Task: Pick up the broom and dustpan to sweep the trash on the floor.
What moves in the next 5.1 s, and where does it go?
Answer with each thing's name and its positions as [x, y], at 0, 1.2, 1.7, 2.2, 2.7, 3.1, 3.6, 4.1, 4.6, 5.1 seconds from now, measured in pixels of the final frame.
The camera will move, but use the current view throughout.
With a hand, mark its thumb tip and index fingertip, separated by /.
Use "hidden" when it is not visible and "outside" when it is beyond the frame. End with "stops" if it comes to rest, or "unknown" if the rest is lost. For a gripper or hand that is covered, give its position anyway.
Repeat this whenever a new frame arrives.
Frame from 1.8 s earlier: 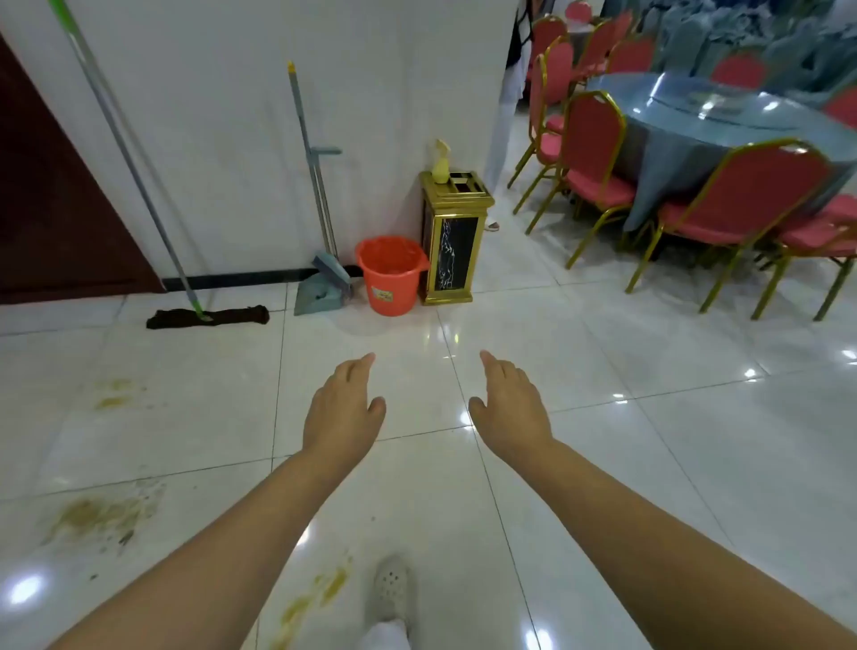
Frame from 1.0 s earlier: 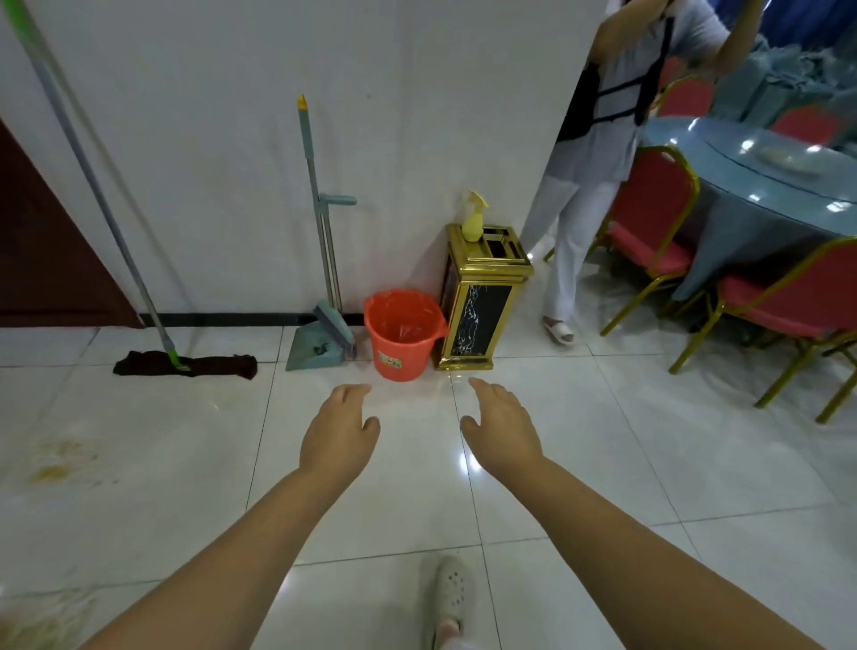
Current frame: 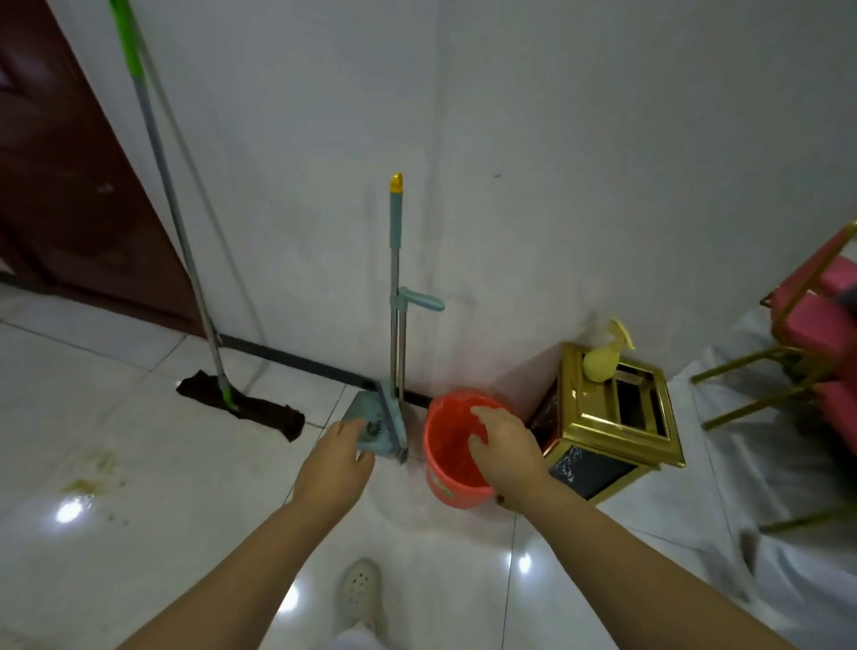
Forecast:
teal broom with yellow-tipped handle: [395, 328] [388, 314] [332, 319] [210, 383] [77, 498] outside outside outside outside outside
teal long-handled dustpan: [372, 425] [388, 289] [366, 295] [226, 386] [17, 582] outside outside outside outside outside
left hand: [368, 445]/[366, 419] [365, 289]/[364, 291] [340, 302]/[329, 303] [251, 355]/[256, 372] [65, 497]/[62, 504] outside outside outside outside outside
right hand: [473, 433]/[473, 407] [387, 240]/[389, 245] [319, 253]/[328, 256] [167, 325]/[178, 321] outside outside outside outside outside outside

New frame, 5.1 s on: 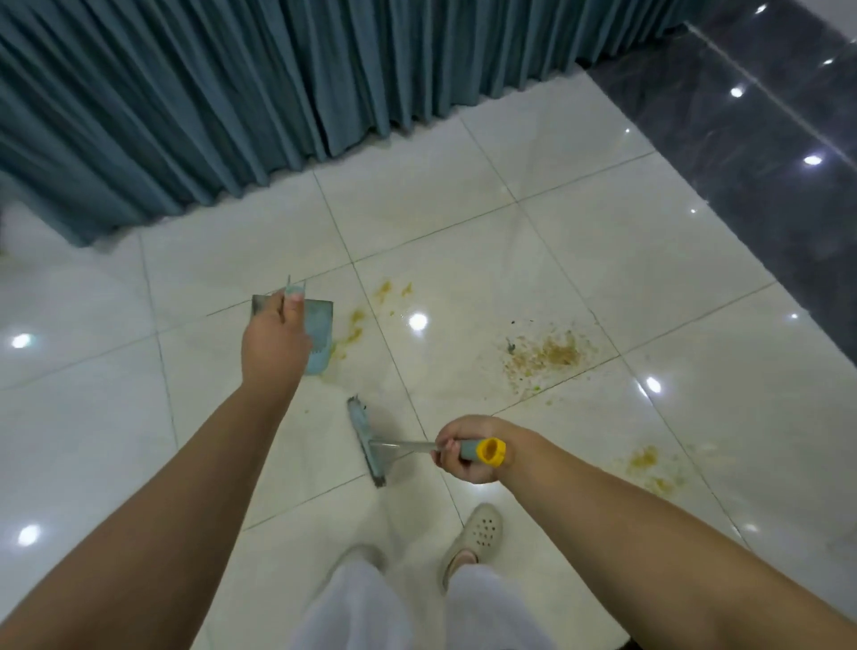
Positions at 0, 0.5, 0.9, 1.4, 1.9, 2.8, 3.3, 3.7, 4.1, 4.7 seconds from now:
teal broom with yellow-tipped handle: [415, 446] [527, 389] [607, 358] [580, 323] [502, 242] [545, 221] [527, 173] [617, 180] [651, 178] [613, 89]
teal long-handled dustpan: [308, 332] [402, 336] [480, 307] [455, 263] [401, 188] [445, 134] [456, 105] [523, 80] [573, 66] [586, 25]
left hand: [291, 291]/[299, 309] [374, 293]/[380, 309] [455, 263]/[457, 282] [430, 214]/[435, 236] [386, 142]/[387, 165] [436, 97]/[438, 126] [456, 68]/[453, 96] [524, 47]/[516, 70] [576, 32]/[568, 61] outside/[582, 19]
right hand: [438, 449]/[437, 454] [556, 389]/[559, 392] [637, 359]/[638, 363] [611, 330]/[611, 332] [524, 249]/[523, 245] [572, 234]/[570, 229] [547, 179]/[544, 178] [641, 191]/[642, 189] [671, 193]/[674, 184] [624, 102]/[625, 95]

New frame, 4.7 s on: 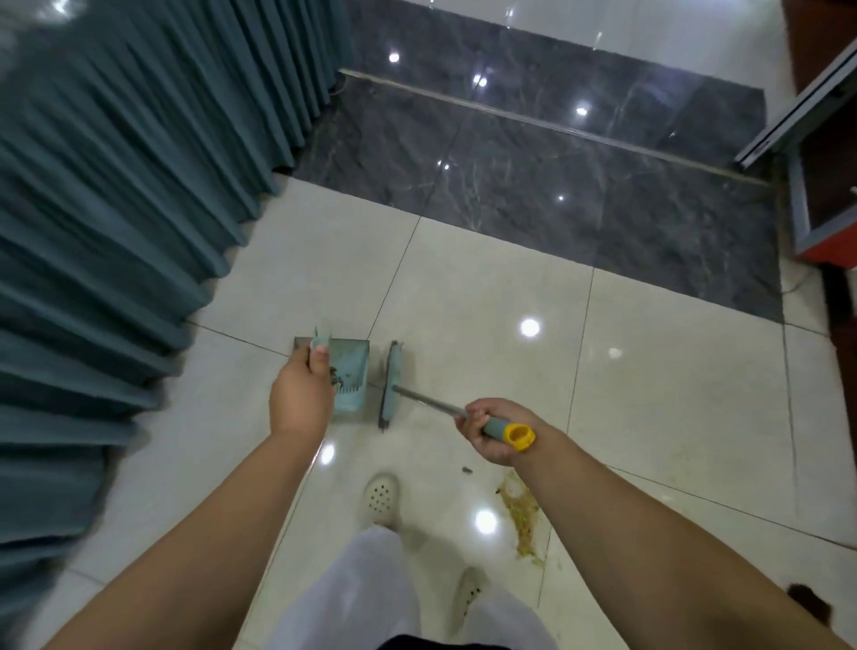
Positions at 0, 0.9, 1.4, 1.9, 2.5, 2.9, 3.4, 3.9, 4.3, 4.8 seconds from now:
teal broom with yellow-tipped handle: [439, 406] [537, 429] [546, 388] [557, 267] [657, 309] [675, 383] [596, 398] [532, 281] [491, 200] [484, 229]
teal long-handled dustpan: [343, 373] [397, 284] [451, 270] [510, 191] [615, 203] [677, 244] [643, 231] [566, 152] [533, 110] [523, 131]
left hand: [314, 340]/[325, 354] [403, 264]/[403, 272] [456, 247]/[453, 255] [517, 168]/[507, 185] [624, 180]/[608, 198] [694, 222]/[675, 241] [661, 204]/[645, 226] [582, 137]/[568, 157] [548, 100]/[533, 121] [538, 125]/[531, 143]
right hand: [465, 414]/[462, 412] [570, 457]/[559, 452] [576, 409]/[570, 405] [575, 284]/[570, 279] [677, 334]/[685, 332] [688, 410]/[680, 403] [601, 425]/[600, 422] [524, 299]/[525, 295] [489, 221]/[487, 217] [480, 249]/[479, 247]

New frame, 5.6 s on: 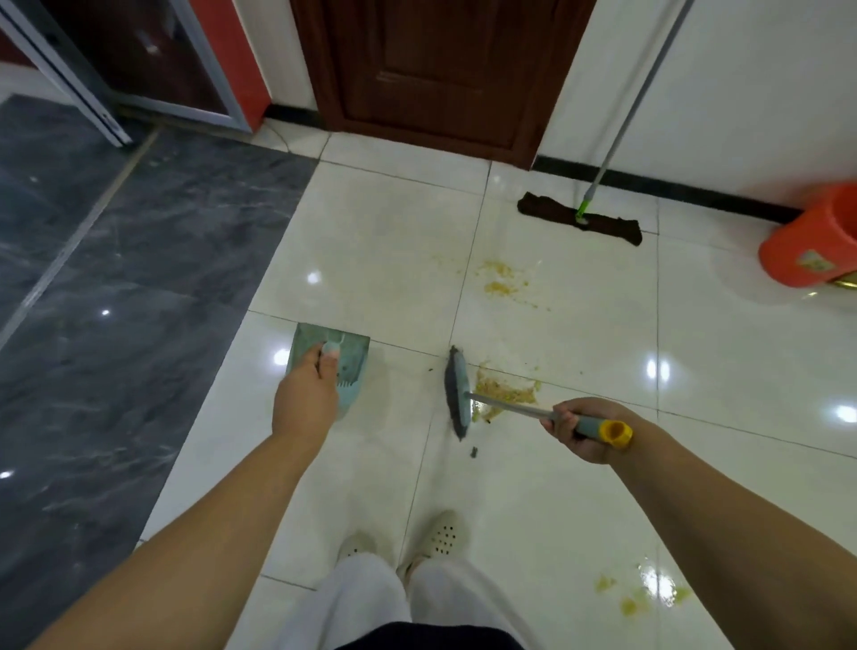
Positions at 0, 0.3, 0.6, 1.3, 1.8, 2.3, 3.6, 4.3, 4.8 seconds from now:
teal broom with yellow-tipped handle: [520, 409] [570, 409] [544, 384] [505, 285] [553, 328] [642, 302] [591, 383] [485, 438] [498, 468]
teal long-handled dustpan: [337, 365] [395, 345] [410, 312] [404, 202] [472, 220] [538, 231] [532, 270] [436, 272] [430, 314]
pile of yellow-brown crumbs and scraps: [503, 393] [522, 397] [508, 394] [508, 394] [507, 372] [548, 341] [548, 341] [466, 358] [464, 367]
left hand: [328, 344]/[332, 353] [389, 326]/[388, 334] [406, 291]/[402, 295] [414, 191]/[415, 207] [477, 205]/[476, 216] [542, 219]/[535, 226] [535, 254]/[528, 258] [451, 269]/[452, 276] [439, 297]/[441, 305]
right hand: [552, 417]/[547, 419] [602, 418]/[597, 421] [574, 397]/[568, 394] [529, 297]/[521, 294] [580, 350]/[569, 344] [665, 330]/[660, 325] [586, 419]/[589, 422] [481, 485]/[482, 491] [487, 507]/[486, 514]

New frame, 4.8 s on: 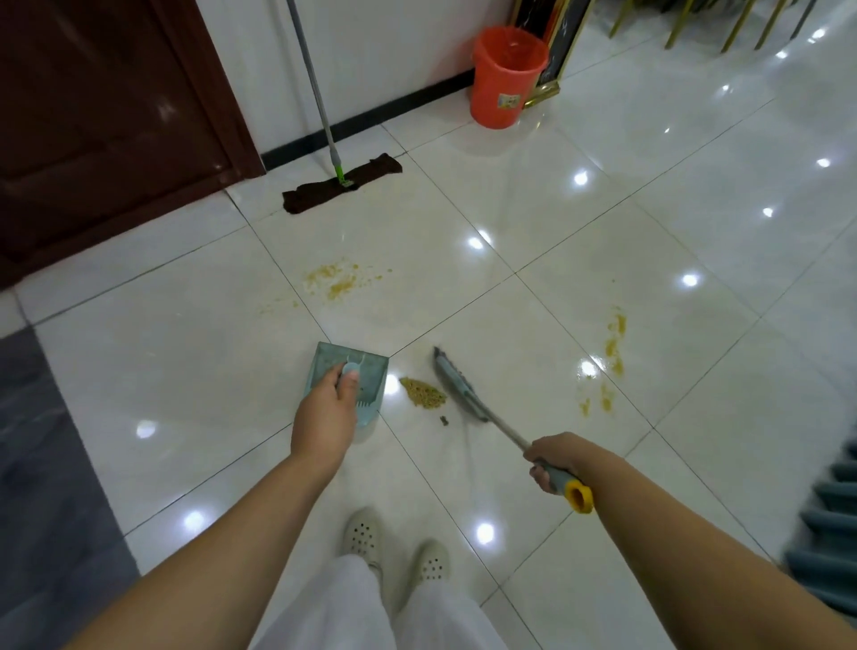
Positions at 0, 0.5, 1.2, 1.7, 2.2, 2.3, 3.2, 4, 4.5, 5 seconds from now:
teal broom with yellow-tipped handle: [506, 429] [520, 444] [544, 434] [514, 435] [500, 413] [490, 418] [538, 430] [496, 482] [454, 522] [455, 515]
teal long-handled dustpan: [352, 382] [386, 435] [408, 468] [409, 467] [420, 476] [421, 480] [443, 497] [403, 507] [359, 538] [342, 565]
pile of yellow-brown crumbs and scraps: [422, 393] [451, 415] [446, 418] [446, 418] [446, 418] [446, 418] [446, 418] [407, 470] [360, 503] [360, 503]
left hand: [349, 363]/[350, 364] [384, 413]/[378, 407] [390, 440]/[394, 442] [387, 445]/[392, 441] [389, 449]/[394, 442] [389, 452]/[395, 445] [406, 468]/[416, 463] [372, 477]/[383, 474] [325, 501]/[337, 499] [303, 533]/[317, 524]
right hand: [528, 462]/[531, 466] [542, 469]/[547, 472] [559, 460]/[565, 466] [535, 452]/[539, 455] [517, 438]/[523, 440] [511, 449]/[514, 449] [569, 465]/[571, 463] [554, 512]/[543, 500] [492, 542]/[495, 543] [485, 547]/[491, 550]

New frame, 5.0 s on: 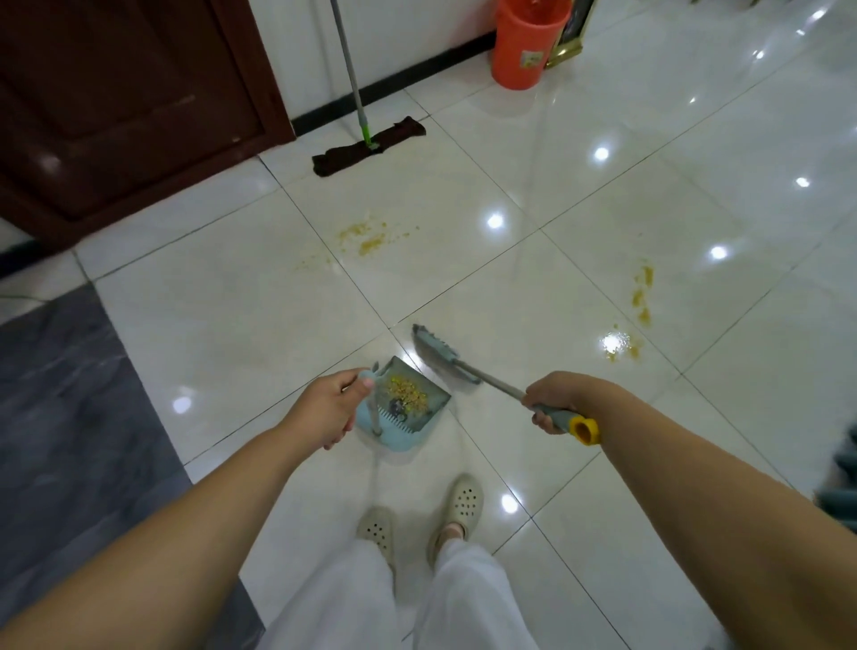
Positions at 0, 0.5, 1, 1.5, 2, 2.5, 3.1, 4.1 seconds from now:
teal broom with yellow-tipped handle: [497, 383] [492, 409] [453, 436] [446, 419] [417, 446] [397, 446] [382, 426] [307, 458]
teal long-handled dustpan: [402, 405] [385, 423] [351, 446] [317, 462] [300, 469] [266, 487] [227, 501] [199, 510]
pile of yellow-brown crumbs and scraps: [406, 394] [406, 394] [406, 394] [406, 394] [406, 394] [406, 394] [406, 394] [278, 453]
left hand: [369, 373]/[379, 375] [346, 393]/[359, 392] [313, 408]/[326, 411] [261, 424]/[274, 436] [242, 440]/[257, 440] [200, 463]/[218, 462] [151, 499]/[158, 516] [153, 479]/[172, 497]
right hand: [526, 407]/[531, 412] [531, 428]/[535, 431] [491, 451]/[494, 452] [474, 442]/[480, 447] [461, 458]/[466, 463] [425, 462]/[429, 469] [418, 438]/[421, 445] [351, 479]/[357, 480]

